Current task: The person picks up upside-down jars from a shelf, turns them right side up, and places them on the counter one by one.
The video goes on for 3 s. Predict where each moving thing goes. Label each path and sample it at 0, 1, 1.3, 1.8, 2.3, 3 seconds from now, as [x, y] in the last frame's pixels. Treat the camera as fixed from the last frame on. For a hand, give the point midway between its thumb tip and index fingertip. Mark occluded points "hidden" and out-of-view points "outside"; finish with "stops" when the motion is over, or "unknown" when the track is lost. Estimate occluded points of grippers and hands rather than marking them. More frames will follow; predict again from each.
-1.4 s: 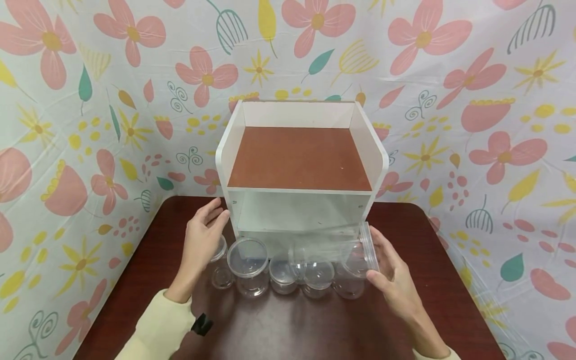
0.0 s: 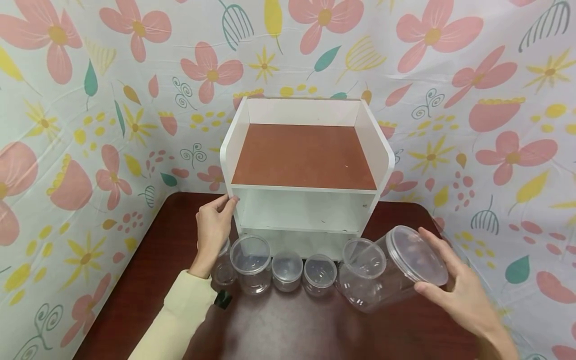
tall clear plastic jar with lid: [393, 270] [430, 248] [424, 252] [409, 264] [402, 270] [399, 272]
right hand: [427, 256] [462, 235] [453, 239] [432, 252] [424, 260] [421, 263]

